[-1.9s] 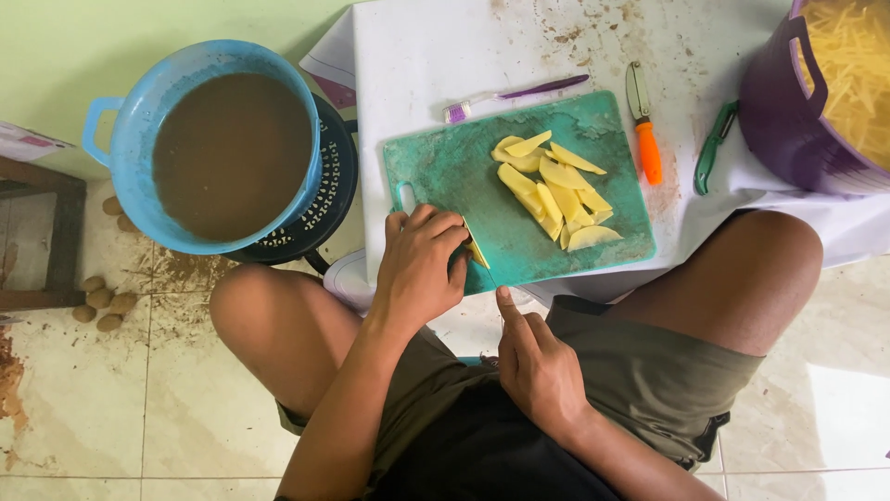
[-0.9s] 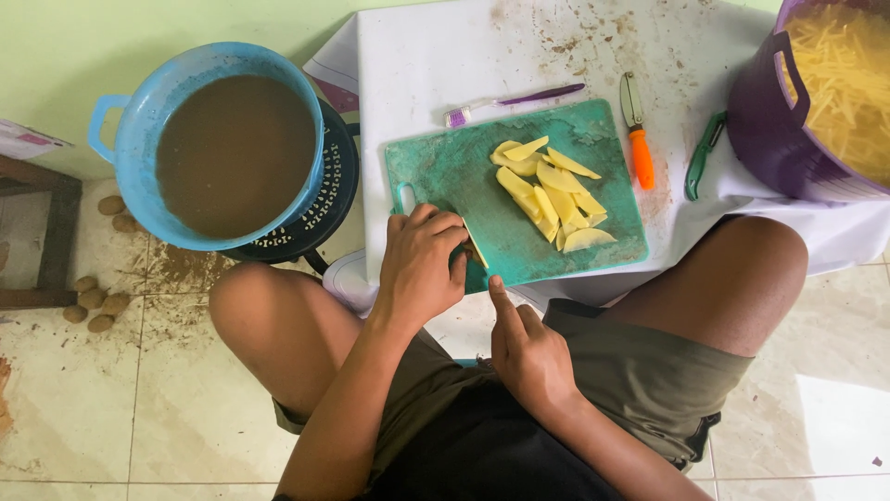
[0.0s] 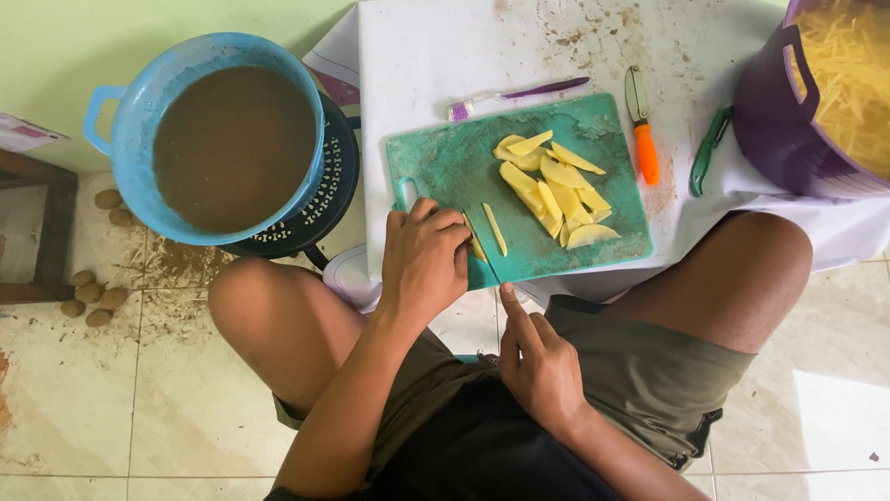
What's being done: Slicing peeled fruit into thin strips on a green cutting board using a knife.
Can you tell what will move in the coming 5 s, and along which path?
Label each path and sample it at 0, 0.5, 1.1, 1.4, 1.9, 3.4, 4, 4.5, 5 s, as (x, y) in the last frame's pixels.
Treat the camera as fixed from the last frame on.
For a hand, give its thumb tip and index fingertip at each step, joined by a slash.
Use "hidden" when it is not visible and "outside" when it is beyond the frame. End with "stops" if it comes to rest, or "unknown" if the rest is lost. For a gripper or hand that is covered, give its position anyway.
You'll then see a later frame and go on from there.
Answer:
black-handled kitchen knife: (496, 277) (492, 273) (507, 274) (495, 279) (487, 273) (502, 281) (491, 280) (490, 279) (532, 265)
left hand: (458, 244)/(467, 239) (456, 245)/(465, 242) (459, 242)/(465, 246) (456, 245)/(464, 241) (455, 246)/(461, 250) (459, 245)/(463, 250) (453, 249)/(459, 245) (454, 247)/(458, 242) (482, 243)/(486, 226)
right hand: (516, 331)/(507, 284) (511, 328)/(504, 283) (525, 327)/(519, 283) (516, 334)/(504, 288) (507, 326)/(498, 280) (519, 331)/(514, 290) (512, 334)/(502, 290) (513, 332)/(503, 286) (553, 320)/(536, 282)

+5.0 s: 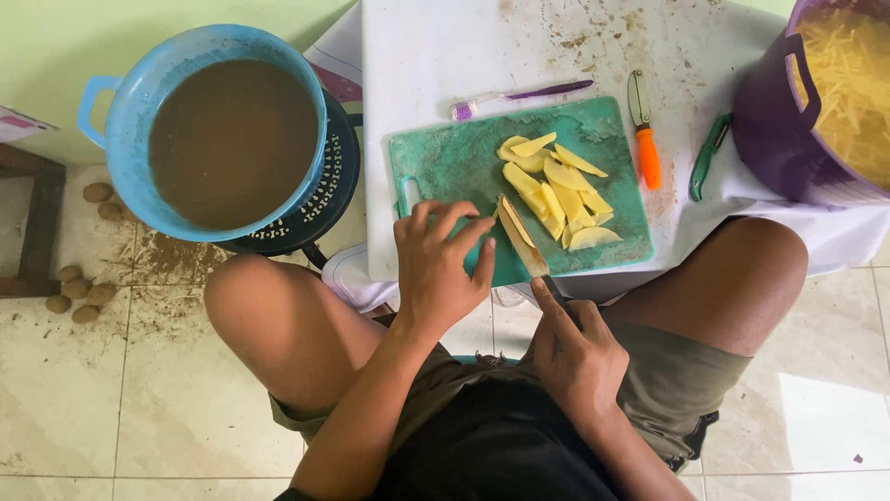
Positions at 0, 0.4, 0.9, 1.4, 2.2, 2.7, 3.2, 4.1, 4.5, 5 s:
black-handled kitchen knife: (535, 264) (536, 286) (577, 257) (575, 264) (505, 278) (498, 280) (496, 269) (497, 276) (506, 270) (496, 278)
peeled yellow slice: hidden hidden (527, 166) (507, 163) (476, 240) (476, 247) stops
left hand: (487, 241)/(491, 224) (553, 255)/(529, 229) (498, 186)/(527, 168) (476, 168)/(501, 156) (464, 253)/(469, 241) stops
right hand: (555, 319)/(540, 281) (548, 325)/(531, 292) (586, 310)/(584, 274) (577, 314)/(579, 273) (523, 331)/(518, 289) (525, 326)/(510, 286) (518, 313)/(502, 270) (523, 326)/(508, 282) (529, 320)/(517, 277) (522, 329)/(507, 283)

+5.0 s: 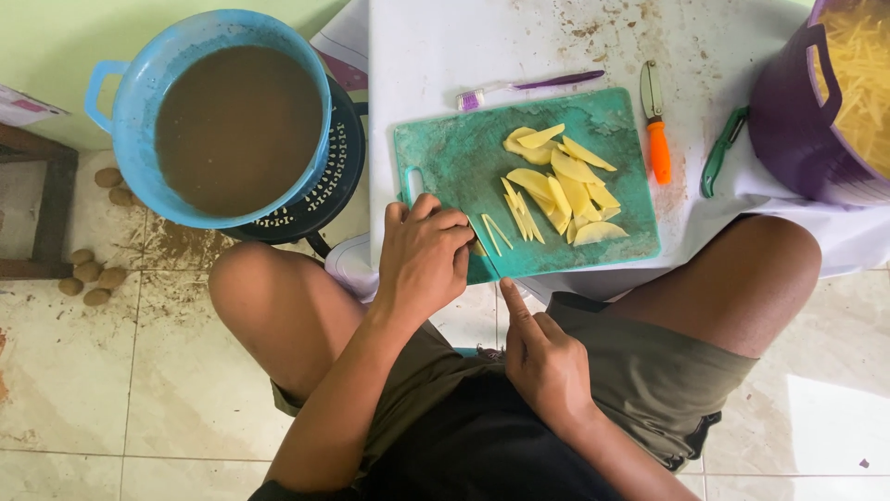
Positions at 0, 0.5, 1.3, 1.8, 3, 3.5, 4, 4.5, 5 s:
black-handled kitchen knife: (496, 273) (509, 267) (505, 267) (494, 274) (486, 264) (490, 278) (568, 245) (588, 245) (558, 255)
peeled yellow slice: hidden hidden hidden hidden hidden hidden hidden (527, 183) (488, 180)
left hand: (460, 243)/(469, 238) (463, 242)/(470, 243) (464, 245)/(468, 250) (458, 245)/(466, 248) (454, 248)/(459, 241) (431, 233)/(432, 216) (487, 202)/(496, 189) (530, 183)/(533, 167) (483, 194)/(479, 189)
right hand: (521, 326)/(507, 279) (532, 316)/(520, 275) (525, 314)/(515, 274) (521, 325)/(507, 280) (515, 317)/(498, 272) (521, 330)/(505, 291) (583, 293)/(582, 252) (601, 289)/(603, 249) (572, 297)/(570, 256)

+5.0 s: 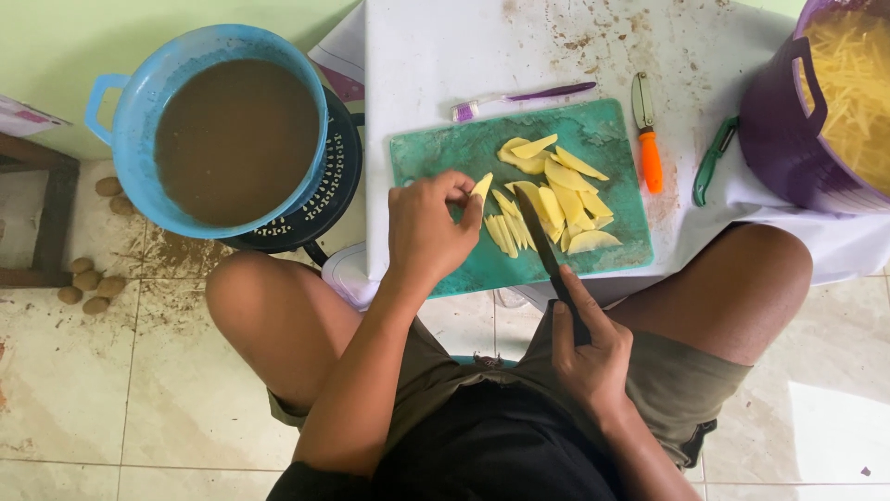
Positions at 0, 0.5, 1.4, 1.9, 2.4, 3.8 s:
black-handled kitchen knife: (549, 262) (523, 267) (497, 278) (485, 283) (480, 272) (487, 278)
peeled yellow slice: (480, 189) (466, 219) (466, 253) stops
left hand: (475, 202)/(472, 198) (458, 222)/(468, 211) (453, 253)/(455, 250) stops
right hand: (564, 302)/(561, 262) (543, 313)/(537, 271) (522, 331)/(511, 287) (511, 335)/(497, 292) (501, 325)/(488, 278) (507, 334)/(498, 290)

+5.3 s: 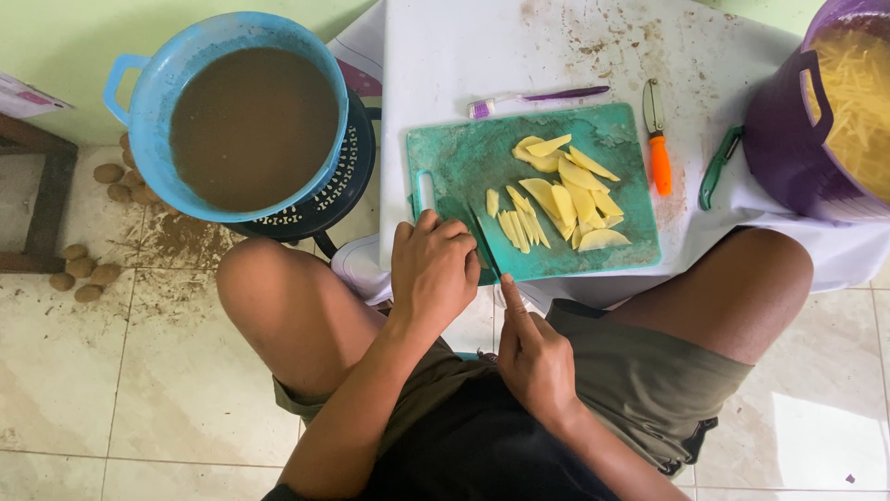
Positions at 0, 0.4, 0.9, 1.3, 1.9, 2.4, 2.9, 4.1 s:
black-handled kitchen knife: (496, 269) (495, 279) (496, 271) (493, 278) (503, 272) (490, 279) (517, 263) (617, 255)
left hand: (467, 251)/(466, 253) (462, 252)/(466, 253) (467, 251)/(466, 252) (465, 251)/(467, 251) (465, 253)/(465, 257) (457, 253)/(461, 246) (465, 248)/(466, 244) (528, 194)/(537, 177)
right hand: (513, 319)/(507, 276) (514, 333)/(506, 289) (512, 323)/(507, 276) (514, 333)/(508, 287) (517, 322)/(511, 278) (510, 332)/(503, 285) (531, 303)/(518, 267) (618, 295)/(626, 257)

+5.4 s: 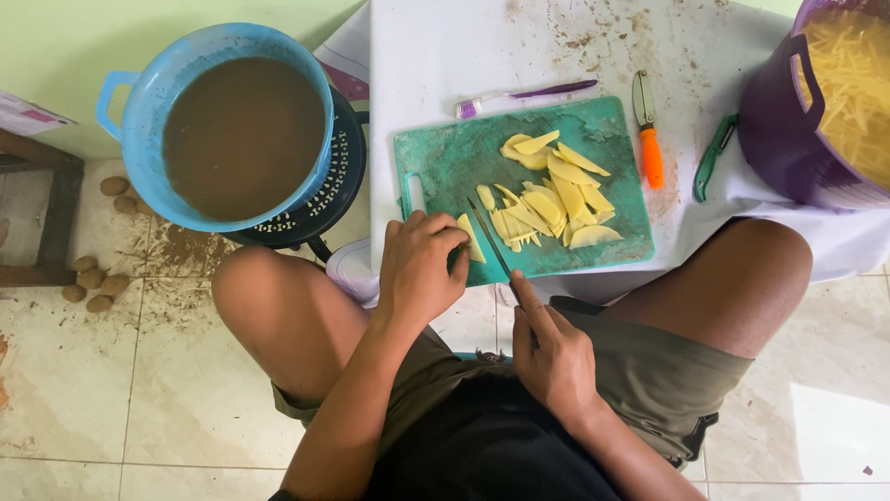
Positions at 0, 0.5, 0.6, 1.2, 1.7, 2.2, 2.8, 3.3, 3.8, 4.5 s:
black-handled kitchen knife: (505, 266) (492, 272) (490, 271) (493, 272) (493, 272) (490, 272) (509, 265) (489, 272) stops
right hand: (525, 316)/(517, 272) (510, 324)/(503, 277) (508, 326)/(500, 277) (513, 327)/(505, 278) (511, 330)/(505, 277) (510, 333)/(500, 279) (524, 325)/(521, 273) (509, 332)/(502, 277) (504, 326)/(499, 274) (503, 336)/(499, 281)

